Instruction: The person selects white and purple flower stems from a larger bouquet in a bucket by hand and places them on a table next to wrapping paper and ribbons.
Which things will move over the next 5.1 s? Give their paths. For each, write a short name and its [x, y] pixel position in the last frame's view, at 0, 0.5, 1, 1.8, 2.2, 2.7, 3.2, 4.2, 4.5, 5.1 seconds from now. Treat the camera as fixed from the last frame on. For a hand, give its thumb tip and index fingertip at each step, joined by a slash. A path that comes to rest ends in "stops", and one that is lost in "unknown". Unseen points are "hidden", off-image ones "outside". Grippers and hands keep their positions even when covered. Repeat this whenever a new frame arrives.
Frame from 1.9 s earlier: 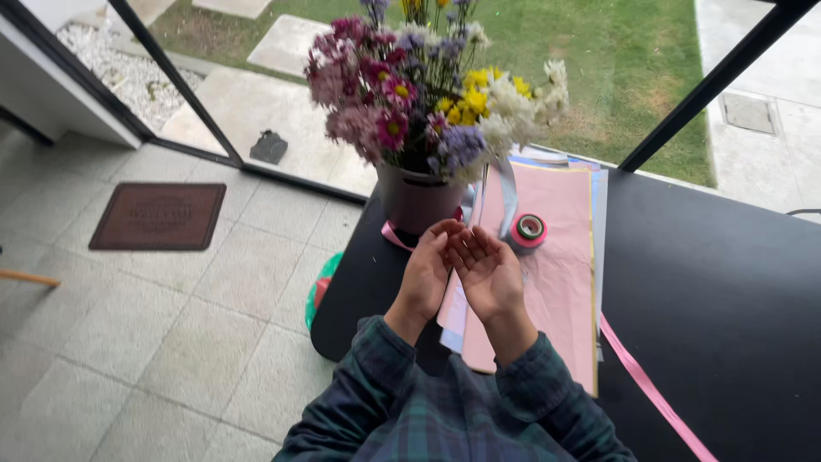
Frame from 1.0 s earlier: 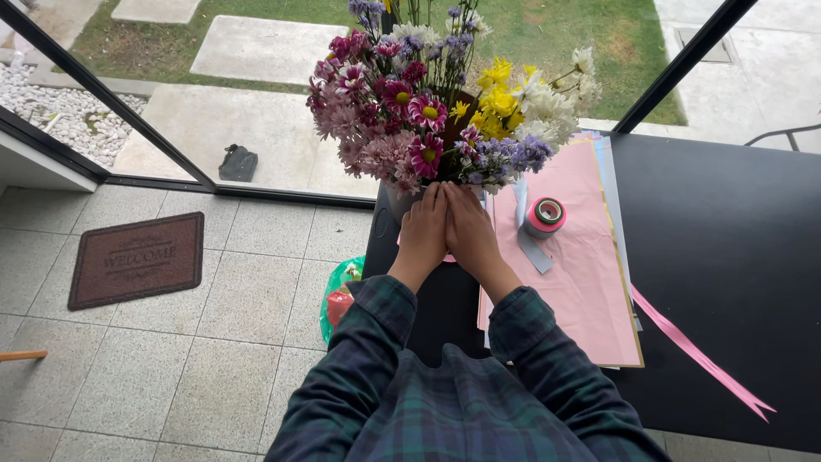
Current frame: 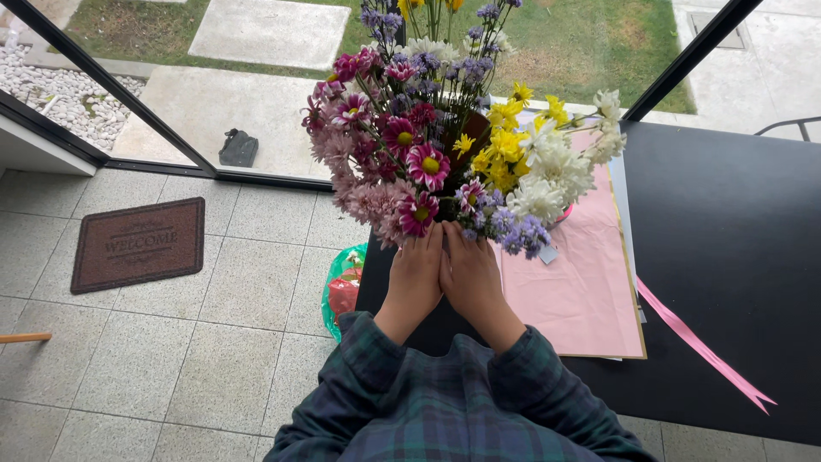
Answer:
large white chrysanthemum stem: [552, 173] [552, 173] [552, 173] [550, 212] [507, 198] [520, 219] [521, 229] [509, 215] [500, 226] [477, 237]
yellow chrysanthemum bunch: [505, 144] [505, 144] [505, 144] [505, 144] [505, 144] [505, 144] [509, 169] [481, 134] [496, 125] [522, 148]
left hand: [441, 263]/[439, 226] [442, 277]/[441, 239] [471, 254]/[466, 245] [443, 196]/[433, 177] [468, 212]/[473, 194] [455, 204]/[478, 190] [474, 207]/[469, 163] [464, 177]/[449, 156] [476, 159]/[472, 147] [436, 225]/[433, 211]
right hand: [441, 250]/[442, 221] [433, 276]/[436, 241] [511, 257]/[514, 260] [514, 237]/[518, 224] [486, 239]/[489, 212] [526, 274]/[518, 254] [535, 263]/[538, 255] [533, 229]/[537, 213] [518, 231]/[524, 199] [495, 254]/[501, 232]

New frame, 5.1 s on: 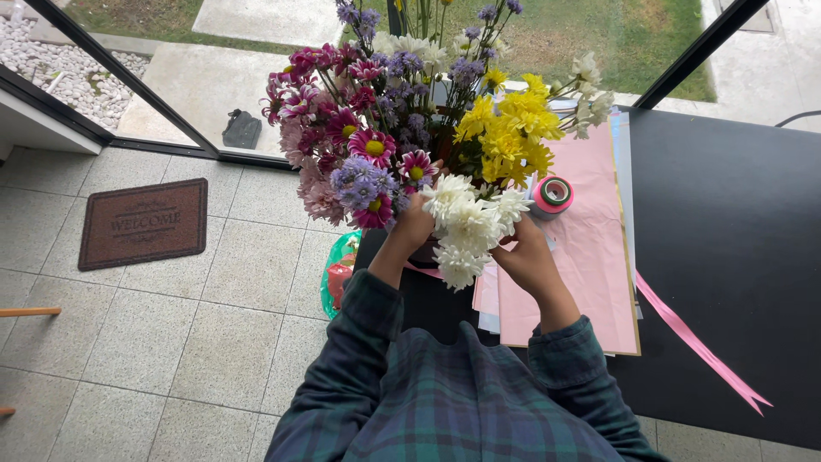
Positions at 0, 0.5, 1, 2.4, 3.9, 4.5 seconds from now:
large white chrysanthemum stem: [470, 225] [450, 217] [457, 207] [353, 296] [241, 384] [231, 382]
left hand: [429, 211]/[427, 196] [430, 216]/[416, 212] [438, 196]/[435, 207] [405, 326]/[397, 297] [314, 318]/[326, 305] [298, 317]/[311, 307]
right hand: [486, 243]/[493, 220] [484, 229]/[486, 210] [470, 249]/[479, 234] [446, 249]/[456, 223] [389, 290]/[381, 260] [409, 261]/[423, 212]

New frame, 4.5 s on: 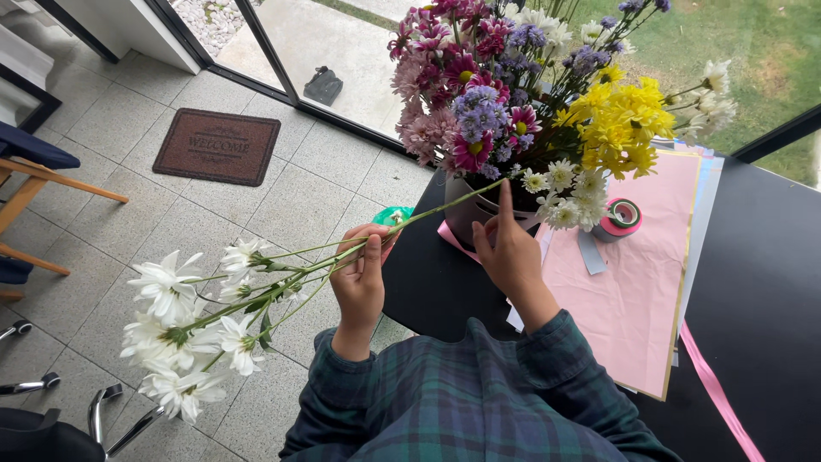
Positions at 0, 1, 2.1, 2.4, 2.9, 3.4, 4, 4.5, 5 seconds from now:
large white chrysanthemum stem: [301, 272] [348, 273] [409, 333] [379, 291] [419, 336] [410, 351] [401, 345] [393, 338] [395, 333]
left hand: [373, 236]/[386, 232] [401, 239]/[412, 231] [460, 272]/[466, 259] [486, 267]/[455, 243] [517, 270]/[503, 247] [475, 269]/[471, 260] [467, 272]/[464, 261] [458, 268]/[451, 255] [461, 275]/[445, 259]
right hand: [477, 226]/[507, 181] [532, 217]/[550, 173] [528, 201]/[537, 161] [523, 180]/[525, 171] [524, 190]/[522, 183] [517, 223]/[531, 181] [522, 222]/[561, 175] [514, 214]/[529, 180] [519, 218]/[529, 184]

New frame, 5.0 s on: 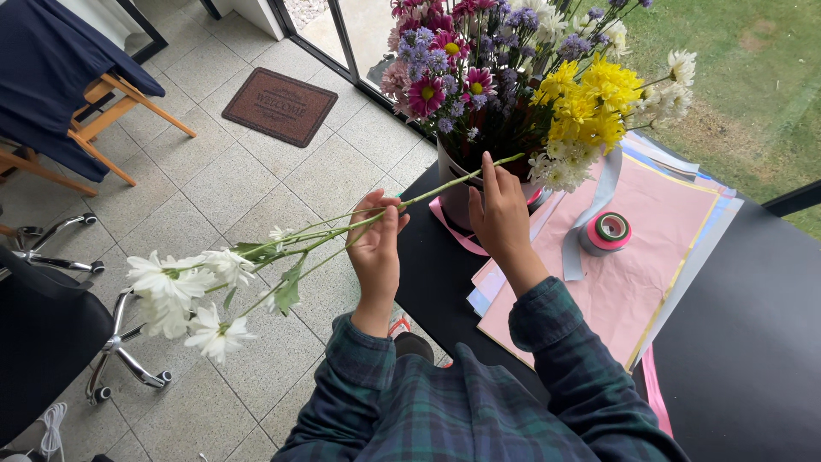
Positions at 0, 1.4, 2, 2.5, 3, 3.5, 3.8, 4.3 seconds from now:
large white chrysanthemum stem: [321, 241] [315, 254] [319, 250] [322, 248] [322, 249] [327, 249] [326, 258] [336, 252]
left hand: [391, 210]/[383, 194] [386, 211]/[378, 206] [392, 208]/[385, 205] [394, 209]/[387, 205] [393, 209]/[386, 204] [401, 211]/[395, 208] stops
right hand: [473, 186]/[484, 154] [466, 199]/[494, 157] [465, 194]/[500, 151] [471, 191]/[504, 144] [471, 196]/[488, 148] [477, 192]/[519, 143] [478, 195]/[522, 148] [483, 189]/[513, 148]

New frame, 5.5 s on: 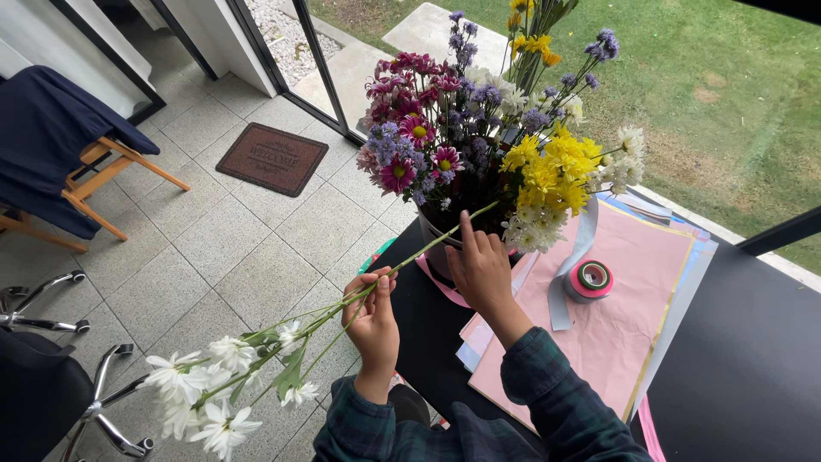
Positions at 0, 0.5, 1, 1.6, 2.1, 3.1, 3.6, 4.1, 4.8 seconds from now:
large white chrysanthemum stem: [318, 321] [291, 333] [256, 340] [392, 335] [569, 437] outside outside outside outside
left hand: [383, 280]/[378, 277] [362, 298]/[356, 292] [350, 340]/[347, 333] [403, 444]/[415, 399] outside outside outside outside outside
right hand: [448, 247]/[465, 212] [454, 251]/[460, 222] [442, 314]/[448, 290] [423, 449]/[414, 434] outside outside outside outside outside

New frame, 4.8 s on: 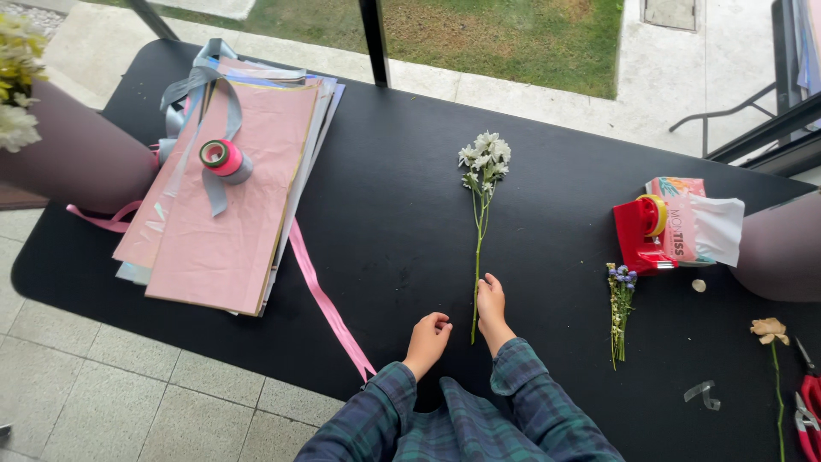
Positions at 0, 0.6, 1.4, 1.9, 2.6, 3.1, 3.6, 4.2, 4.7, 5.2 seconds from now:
large white chrysanthemum stem: [481, 228] [501, 186] stops
small-bloomed white flower stem: [13, 126] [13, 126] [13, 126] [13, 126] [8, 119] outside [12, 120] [11, 119] [28, 110] outside
left hand: [449, 324]/[447, 318] [357, 300]/[360, 291] [70, 354]/[98, 352] outside/[29, 268] outside outside [10, 131]/[14, 93] [9, 125]/[7, 116] [33, 130]/[39, 145] outside/[1, 135]
right hand: [481, 280]/[488, 274] [398, 259]/[386, 254] [77, 308]/[61, 309] [63, 220]/[55, 215] outside/[37, 100] outside/[14, 119] outside/[4, 109] outside outside [28, 123]/[20, 109]

